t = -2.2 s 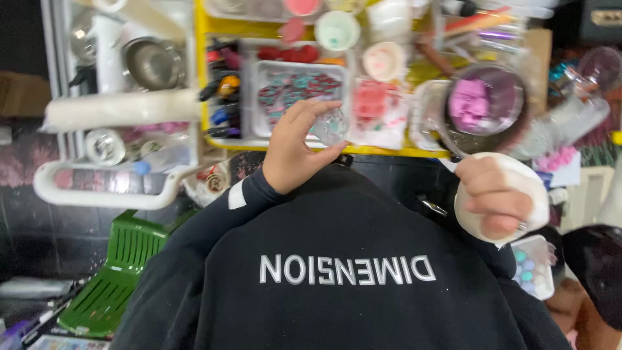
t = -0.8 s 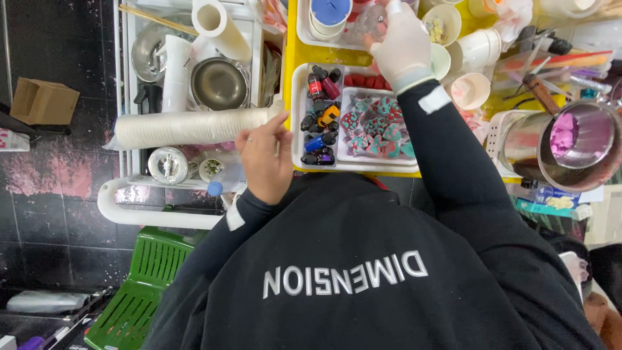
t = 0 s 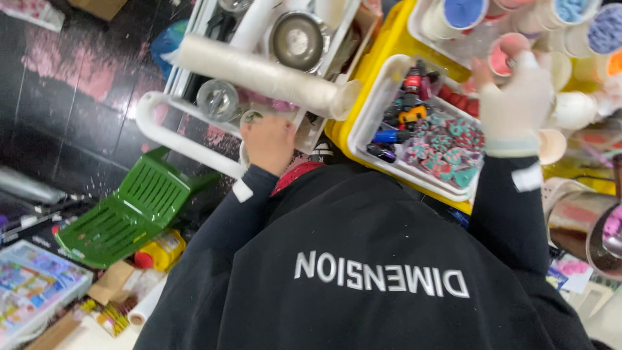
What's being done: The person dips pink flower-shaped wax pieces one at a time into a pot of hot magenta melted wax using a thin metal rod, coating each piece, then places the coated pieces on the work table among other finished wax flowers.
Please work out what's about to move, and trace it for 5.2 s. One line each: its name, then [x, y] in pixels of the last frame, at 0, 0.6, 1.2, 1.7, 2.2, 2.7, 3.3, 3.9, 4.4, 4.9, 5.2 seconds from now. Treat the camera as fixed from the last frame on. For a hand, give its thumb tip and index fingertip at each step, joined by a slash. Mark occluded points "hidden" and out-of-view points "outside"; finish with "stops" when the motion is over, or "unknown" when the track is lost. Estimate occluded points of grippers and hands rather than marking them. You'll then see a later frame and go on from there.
thin metal rod: hidden [482, 106] [485, 141] [481, 142] [484, 144] [481, 143] hidden hidden hidden outside outside
clear plastic flower mold: hidden hidden hidden hidden hidden [297, 105] [407, 134] [588, 281] outside outside outside
pink flower-shaped wax piece: hidden hidden hidden hidden hidden [298, 105] [408, 133] [589, 282] outside outside outside
clear flower mold filled with pink wax: hidden hidden hidden hidden hidden hidden hidden [565, 295] outside [529, 235] [555, 244]
long sleeve of stacked white cups: [264, 78] [264, 78] [268, 67] [264, 71] [273, 73] [271, 68] [279, 77] stops
left hand: [292, 127]/[286, 130] [256, 109]/[258, 110] [288, 99]/[289, 90] [287, 108]/[291, 83] [308, 99]/[309, 82] [293, 113]/[299, 93] [405, 161]/[427, 119] [581, 310]/[610, 288] outside [518, 246]/[551, 222] [548, 254]/[576, 234]
right hand: [480, 75]/[502, 55] [457, 92]/[457, 84] [462, 121]/[462, 113] [458, 124]/[459, 116] [461, 128]/[462, 120] [461, 125]/[461, 118] [449, 195]/[465, 159] [565, 304]/[596, 274] outside outside outside

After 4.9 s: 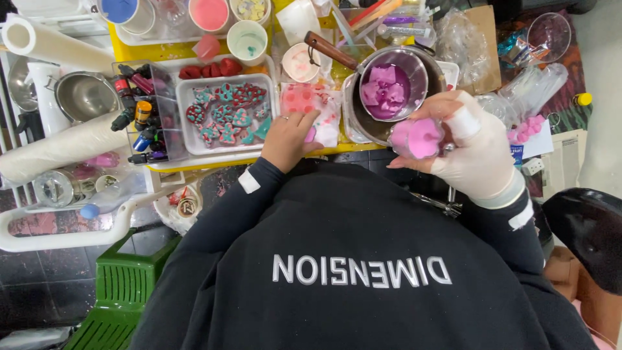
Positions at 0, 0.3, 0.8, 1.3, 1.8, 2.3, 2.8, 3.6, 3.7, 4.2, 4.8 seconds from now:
thin metal rod: [448, 148] [431, 147] [426, 139] [420, 129] [327, 159] [343, 153] [370, 134] [356, 144] [359, 141] [370, 128] [394, 118]
clear plastic flower mold: [418, 138] [405, 139] [349, 150] [314, 137] [309, 137] [323, 139] [341, 136] [356, 123] [360, 118] [375, 108] [353, 128]
pink flower-shaped wax piece: [423, 138] [408, 139] [350, 150] [314, 137] [309, 137] [323, 139] [341, 136] [356, 123] [360, 118] [375, 108] [353, 128]
left hand: [320, 148]/[317, 113] [319, 143]/[310, 114] [355, 192]/[366, 124] [334, 149]/[324, 124] [319, 151]/[317, 122] [337, 145]/[333, 123] [354, 143]/[350, 119] [371, 122]/[368, 104] [375, 116]/[374, 100] [388, 111]/[392, 90] [371, 133]/[370, 117]
right hand: [391, 165]/[422, 115] [383, 166]/[406, 118] [349, 162]/[349, 128] [546, 239]/[469, 213] [409, 208]/[388, 213] [419, 202]/[402, 215] [454, 143]/[427, 171] [345, 228]/[361, 221] [342, 226]/[361, 218] [331, 209]/[354, 204] [526, 124]/[464, 159]

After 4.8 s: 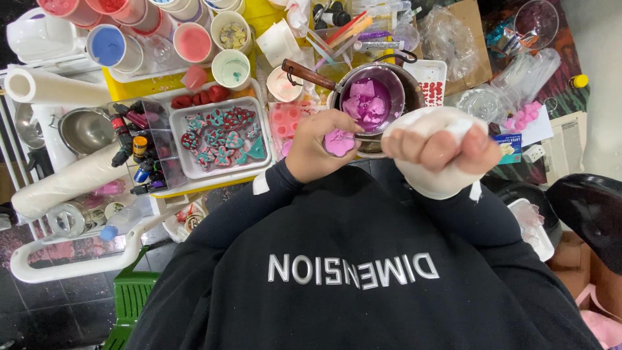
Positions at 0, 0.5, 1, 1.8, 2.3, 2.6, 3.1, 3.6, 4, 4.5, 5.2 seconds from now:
thin metal rod: [369, 137] [377, 118] [374, 139] [396, 137] [384, 142] [387, 139] [381, 142] [380, 136] [392, 128] [395, 126] [405, 121]
clear plastic flower mold: [339, 142] [332, 129] [348, 133] [348, 131] [349, 133] [345, 131] [344, 137] [345, 140] [346, 139] [348, 141] [353, 136]
pink flower-shaped wax piece: [339, 142] [333, 129] [348, 133] [348, 131] [349, 133] [345, 131] [344, 138] [345, 140] [346, 140] [349, 140] [353, 136]
left hand: [358, 145]/[354, 130] [351, 132]/[341, 111] [361, 140]/[360, 117] [361, 137]/[359, 113] [360, 138]/[359, 114] [357, 136]/[355, 112] [356, 142]/[353, 119] [359, 142]/[356, 122] [364, 138]/[355, 124] [366, 141]/[365, 116] [371, 138]/[372, 108]
right hand: [492, 136]/[444, 169] [505, 79]/[448, 126] [474, 161]/[429, 184] [535, 151]/[473, 184] [493, 173]/[449, 194] [497, 178]/[448, 196] [483, 172]/[439, 193] [480, 132]/[437, 169] [517, 92]/[460, 141] [516, 80]/[467, 131] [538, 75]/[486, 122]

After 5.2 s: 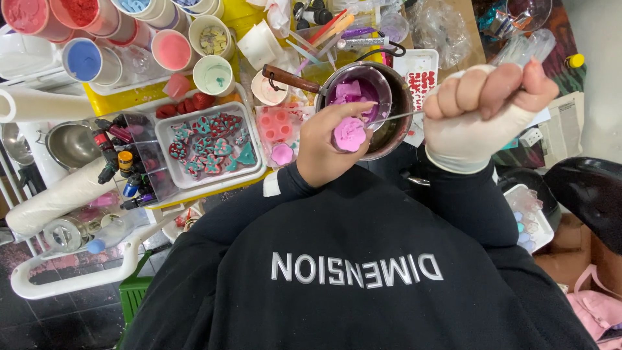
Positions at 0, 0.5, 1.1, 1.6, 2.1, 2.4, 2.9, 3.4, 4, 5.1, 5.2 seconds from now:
thin metal rod: [403, 115] [429, 94] [408, 107] [398, 106] [397, 103] [415, 93] [423, 90] [409, 97] [414, 111] [430, 129] [434, 130]
clear plastic flower mold: [350, 134] [369, 107] [341, 104] [354, 109] [357, 110] [353, 109] [343, 113] [337, 109] [298, 102] [293, 75] [294, 77]
pink flower-shaped wax piece: [350, 134] [377, 103] [374, 107] [364, 110] [364, 113] [351, 114] [351, 114] [351, 114] [351, 114] hidden hidden
left hand: [369, 134]/[368, 104] [371, 122]/[368, 58] [345, 115]/[357, 51] [366, 120]/[374, 77] [367, 119]/[373, 79] [363, 118]/[361, 75] [354, 121]/[352, 82] [356, 114]/[345, 76] [323, 100]/[306, 73] [303, 70]/[295, 48] [303, 72]/[296, 52]
right hand: [541, 59]/[488, 111] [564, 59]/[508, 100] [512, 108]/[462, 130] [496, 97]/[449, 132] [500, 86]/[448, 121] [545, 59]/[488, 98] [559, 54]/[506, 90] [523, 91]/[472, 103] [494, 127]/[448, 125] [511, 129]/[471, 142] [524, 127]/[480, 141]

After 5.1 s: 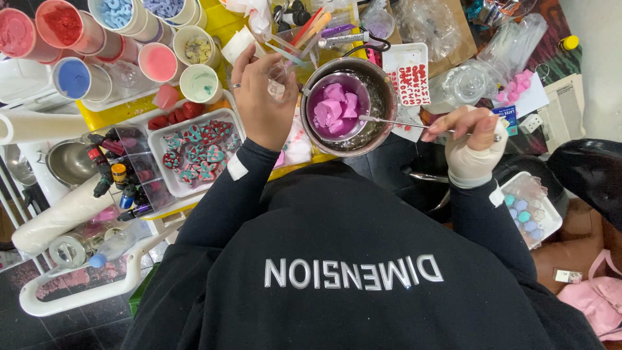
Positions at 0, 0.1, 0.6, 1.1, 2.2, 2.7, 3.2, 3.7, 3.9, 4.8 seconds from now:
thin metal rod: [418, 125] [422, 127] [399, 116] [409, 120] [407, 124] [413, 131] [401, 122] [423, 125] [435, 118] [417, 91]
clear plastic flower mold: [279, 82] [280, 83] [278, 96] [277, 98] [275, 99] [276, 98] [277, 101] [278, 100] [279, 101] [257, 142]
small steel melting pot with wooden handle: [338, 106] [339, 107] [340, 109] [342, 107] [340, 106] [341, 105] [342, 107] [342, 106] [343, 106] [357, 101]
left hand: [289, 76]/[278, 56] [289, 77]/[279, 59] [288, 83]/[277, 72] [289, 86]/[276, 75] [289, 85]/[276, 74] [289, 84]/[278, 75] [290, 88]/[276, 77] [291, 86]/[278, 77] [292, 88]/[279, 79] [286, 133]/[229, 116]
right hand: [496, 120]/[459, 136] [509, 118]/[468, 134] [430, 113]/[437, 106] [435, 122]/[438, 116] [442, 128]/[435, 119] [452, 131]/[450, 129] [444, 115]/[439, 105] [467, 121]/[462, 116] [491, 112]/[485, 109] [504, 72]/[470, 75]

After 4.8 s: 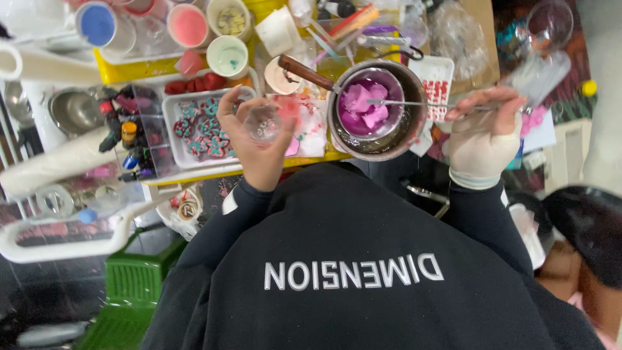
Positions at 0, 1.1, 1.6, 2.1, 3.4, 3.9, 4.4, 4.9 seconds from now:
thin metal rod: [432, 105] [406, 121] [397, 134] [396, 145] [326, 171] [323, 179] [324, 180] [320, 174]
clear plastic flower mold: [262, 122] [148, 26] [160, 28] stops
clear flower mold filled with pink wax: [292, 147] [292, 147] [292, 147] [292, 147] [293, 146] [303, 149] [305, 153] [306, 141]
left hand: [294, 119]/[239, 89] [158, 39]/outside [163, 34]/outside [278, 160]/[280, 128] [298, 154]/[289, 133] [308, 156]/[302, 134] [310, 157]/[306, 137] [312, 141]/[307, 124]
right hand: [524, 103]/[489, 100] [475, 135]/[452, 130] [468, 155]/[444, 148] [499, 182]/[432, 151] [446, 216]/[355, 194] [416, 236]/[353, 208] [416, 219]/[367, 215] [391, 237]/[360, 213]

